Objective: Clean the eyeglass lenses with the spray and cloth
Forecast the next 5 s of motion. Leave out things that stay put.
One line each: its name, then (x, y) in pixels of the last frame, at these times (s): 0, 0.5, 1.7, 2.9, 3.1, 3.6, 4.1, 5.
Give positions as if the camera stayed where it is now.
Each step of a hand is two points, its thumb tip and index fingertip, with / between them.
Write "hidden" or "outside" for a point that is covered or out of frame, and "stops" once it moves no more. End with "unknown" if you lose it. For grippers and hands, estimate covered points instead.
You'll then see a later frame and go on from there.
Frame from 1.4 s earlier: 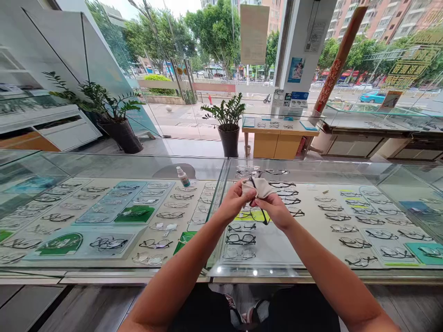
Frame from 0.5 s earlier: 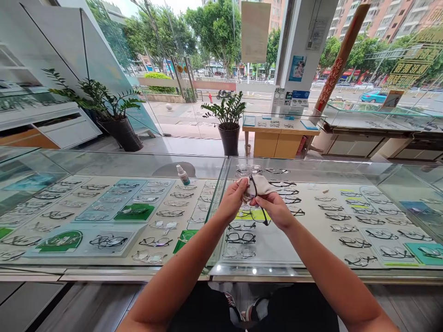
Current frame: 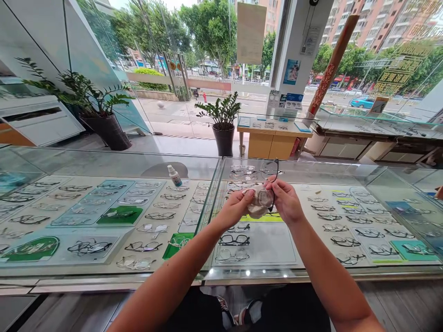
dark-framed eyeglasses: (269, 192) (262, 196) (264, 194) (254, 187) (255, 188) (259, 189) (260, 190) (267, 194)
beige cleaning cloth: (259, 202) (256, 204) (258, 200) (247, 192) (248, 192) (252, 195) (253, 196) (253, 201)
left hand: (255, 191)/(260, 200) (260, 195)/(259, 207) (263, 201)/(262, 204) (252, 190)/(253, 192) (255, 192)/(254, 193) (256, 193)/(256, 196) (256, 191)/(257, 197) (249, 184)/(253, 195)
right hand: (273, 184)/(268, 190) (262, 188)/(259, 196) (267, 183)/(264, 188) (259, 190)/(265, 183) (257, 189)/(261, 185) (262, 184)/(261, 186) (262, 185)/(260, 184) (268, 183)/(269, 184)

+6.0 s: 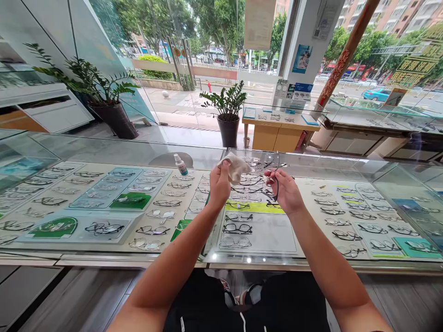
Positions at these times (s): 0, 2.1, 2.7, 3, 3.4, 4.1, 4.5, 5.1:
beige cleaning cloth: (235, 168) hidden (258, 192) (259, 191) (260, 191) (261, 191) (262, 190) (254, 183)
right hand: (276, 173)/(273, 178) (276, 172)/(273, 176) (263, 179)/(263, 181) (263, 179)/(263, 180) (264, 179)/(265, 181) (270, 175)/(270, 178) (273, 173)/(273, 174) (276, 172)/(274, 179)

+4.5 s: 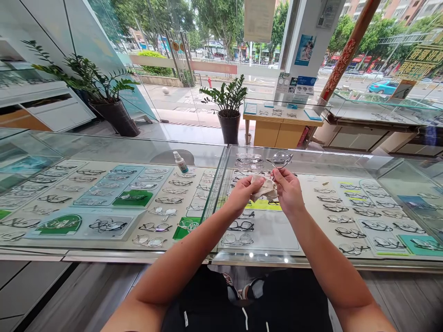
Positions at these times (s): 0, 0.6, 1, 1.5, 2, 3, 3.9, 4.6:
dark-framed eyeglasses: (272, 181) (275, 182) (274, 184) (272, 182) (273, 185) (257, 145) (271, 114) (274, 114)
beige cleaning cloth: (263, 188) (255, 181) (214, 161) (190, 178) stops
left hand: (265, 179)/(263, 187) (248, 166)/(251, 169) (221, 156)/(212, 156) (258, 188)/(249, 158) (266, 189)/(259, 168) (249, 146)/(227, 125) (260, 127)/(228, 100) (270, 131)/(237, 102)
right hand: (275, 170)/(275, 172) (278, 169)/(276, 176) (276, 172)/(274, 180) (274, 181)/(275, 190) (272, 180)/(273, 191) (275, 159)/(293, 134) (286, 131)/(309, 103) (292, 130)/(312, 102)

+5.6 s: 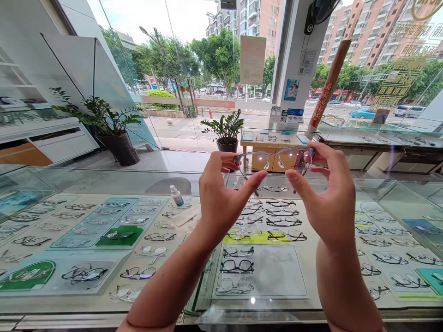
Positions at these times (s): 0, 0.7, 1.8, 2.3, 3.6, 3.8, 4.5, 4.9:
dark-framed eyeglasses: (274, 160) (267, 159) (253, 157) (255, 161) stops
left hand: (265, 172)/(239, 160) (262, 174)/(234, 148) (245, 165)/(214, 138) (249, 170)/(207, 140) (255, 180)/(210, 143) (256, 180)/(208, 144) (257, 181)/(207, 144) (256, 178)/(217, 140)
right hand: (287, 172)/(306, 144) (280, 173)/(295, 146) (295, 170)/(301, 146) (302, 164)/(295, 157) (302, 166)/(295, 160) (301, 166)/(294, 162) (297, 165)/(289, 162) (301, 165)/(294, 158)

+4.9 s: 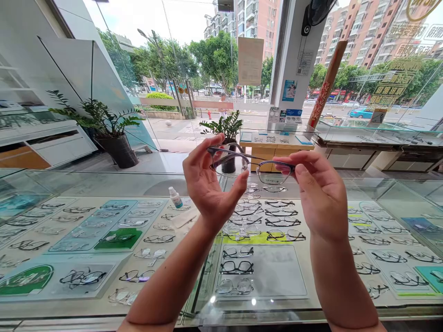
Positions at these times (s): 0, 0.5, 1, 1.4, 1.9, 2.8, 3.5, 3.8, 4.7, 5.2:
dark-framed eyeglasses: (252, 163) (265, 175) (265, 177) (268, 166) (267, 174) hidden hidden hidden hidden hidden
thin black-framed eyeglasses: (275, 190) (275, 190) (275, 190) (275, 190) (275, 190) (275, 190) (278, 180) (280, 174) (249, 202) (253, 203)
left hand: (253, 179)/(213, 142) (261, 184)/(249, 146) (268, 189)/(261, 148) (265, 179)/(264, 180) (266, 174)/(264, 180) unknown
right hand: (297, 166)/(290, 158) (277, 176)/(273, 174) (267, 184)/(265, 187) (272, 171)/(271, 175) (269, 181)/(264, 175) (372, 167)/(363, 191) (442, 167)/(377, 189) (420, 162)/(380, 197) (256, 207)/(257, 209) (256, 206)/(257, 207)

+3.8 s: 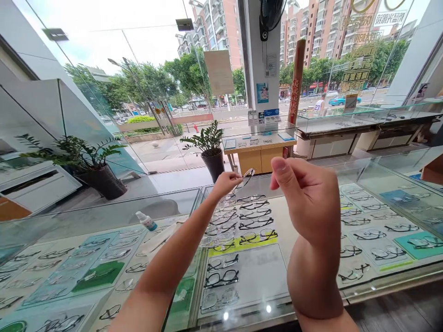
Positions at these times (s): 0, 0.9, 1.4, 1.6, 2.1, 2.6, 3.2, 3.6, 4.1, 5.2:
thin black-framed eyeglasses: (245, 178) (213, 213) (217, 213) (217, 213) (220, 214) (221, 217) (215, 218) (208, 215) (218, 217) (230, 204)
left hand: (248, 177)/(242, 181) (208, 216)/(212, 216) (213, 218)/(216, 217) (213, 217)/(215, 218) (215, 218)/(215, 220) (218, 220)/(219, 221) (194, 208)/(195, 210) (204, 212)/(205, 213) (215, 220)/(218, 221) (162, 204)/(165, 202)
right hand: (273, 161)/(277, 193) (217, 217)/(223, 218) (218, 216)/(224, 216) (219, 214)/(226, 214) (242, 198)/(245, 192) (224, 213)/(227, 215) (231, 211)/(235, 211) (228, 212)/(232, 203) (214, 224)/(214, 221) (227, 209)/(226, 215)

